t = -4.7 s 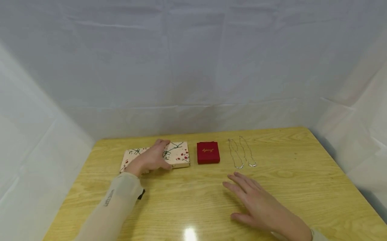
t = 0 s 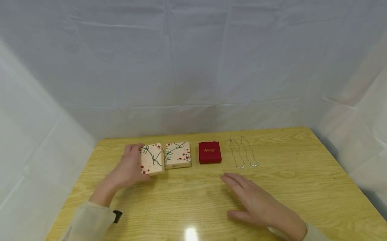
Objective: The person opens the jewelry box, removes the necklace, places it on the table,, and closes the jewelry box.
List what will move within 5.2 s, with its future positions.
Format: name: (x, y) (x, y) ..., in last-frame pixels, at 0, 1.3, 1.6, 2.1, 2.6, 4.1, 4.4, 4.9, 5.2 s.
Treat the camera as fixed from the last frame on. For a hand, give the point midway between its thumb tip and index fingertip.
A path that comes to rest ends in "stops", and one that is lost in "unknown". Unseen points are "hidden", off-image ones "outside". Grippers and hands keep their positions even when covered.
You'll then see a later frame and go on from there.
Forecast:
cream floral box lid: (149, 159) (193, 178) (201, 184) (209, 186) (213, 186) stops
left hand: (144, 159) (183, 177) (191, 182) (196, 184) (196, 184) (200, 187) (200, 186) (198, 185) (196, 184)
right hand: (218, 191) (208, 182) (205, 183) (205, 184) (209, 184) stops

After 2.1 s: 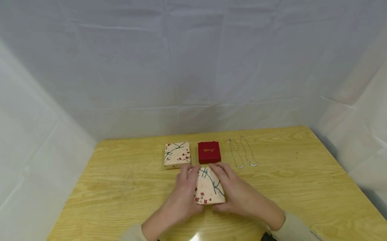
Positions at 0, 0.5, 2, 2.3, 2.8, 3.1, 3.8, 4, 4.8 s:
cream floral box lid: (208, 185) (212, 185) (214, 187) (213, 187) (214, 186) (214, 186) (218, 185) (221, 186) (235, 187)
black foam insert: hidden hidden hidden hidden hidden hidden (197, 189) (198, 191) (206, 197)
silver pendant necklace: hidden hidden hidden hidden hidden hidden hidden (199, 180) (208, 190)
left hand: (195, 184) (195, 184) (199, 187) (199, 186) (197, 185) (195, 184) (194, 185) (194, 188) (194, 195)
right hand: (204, 183) (208, 183) (210, 186) (210, 186) (210, 185) (210, 185) (215, 184) (217, 184) (230, 185)

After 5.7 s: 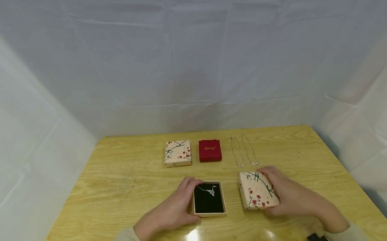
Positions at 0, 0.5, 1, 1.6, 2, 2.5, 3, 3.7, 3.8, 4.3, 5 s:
cream floral box lid: (259, 190) (271, 194) (277, 195) stops
right hand: (252, 187) (265, 190) (270, 192) (272, 195) (270, 193) (249, 183) (222, 184) (213, 188) stops

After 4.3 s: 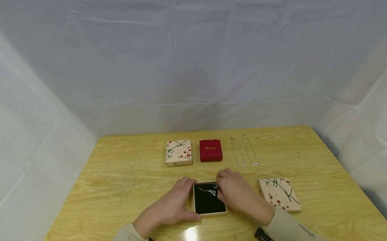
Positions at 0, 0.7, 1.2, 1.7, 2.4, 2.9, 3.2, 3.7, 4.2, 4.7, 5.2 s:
black foam insert: (209, 198) (209, 198) (209, 199) (209, 199) (209, 190) (209, 185) stops
silver pendant necklace: (212, 192) (212, 191) (211, 200) (211, 201) (211, 192) (211, 187) (211, 186) stops
left hand: (194, 195) (194, 196) (194, 196) (194, 196) (194, 197) (195, 188) (195, 179) stops
right hand: (214, 188) (214, 186) (214, 189) (214, 186) (215, 177) (216, 172) (216, 171) (215, 168) (212, 171) (204, 181) (205, 183)

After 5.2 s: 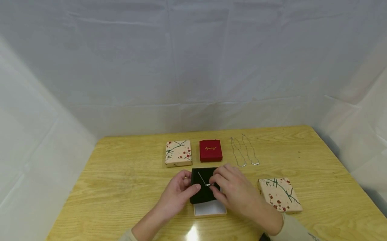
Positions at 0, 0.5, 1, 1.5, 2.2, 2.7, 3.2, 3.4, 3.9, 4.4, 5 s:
black foam insert: (206, 185) (207, 188) (208, 189) (209, 193) (212, 194) (212, 193) (210, 191) (208, 190) (207, 191) stops
silver pendant necklace: (208, 185) (207, 179) (206, 172) (203, 166) (205, 165) (208, 164) (215, 163) (219, 164) (226, 164) (229, 163) (232, 159)
left hand: (194, 180) (195, 181) (195, 182) (197, 185) (198, 187) (197, 186) (195, 185) (194, 184) stops
right hand: (205, 184) (204, 176) (201, 170) (198, 164) (201, 161) (204, 160) (212, 157) (215, 156) (219, 155) (221, 154) (227, 153)

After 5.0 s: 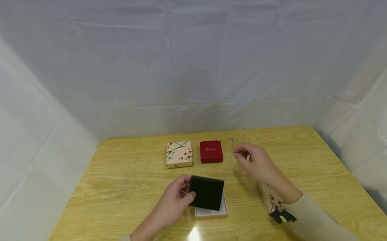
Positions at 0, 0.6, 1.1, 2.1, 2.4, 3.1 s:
silver pendant necklace: (232, 159) (248, 155) (266, 150) (280, 143) (278, 140) (275, 125)
right hand: (228, 153) (243, 150) (260, 143) (277, 134) (276, 130) (268, 117)

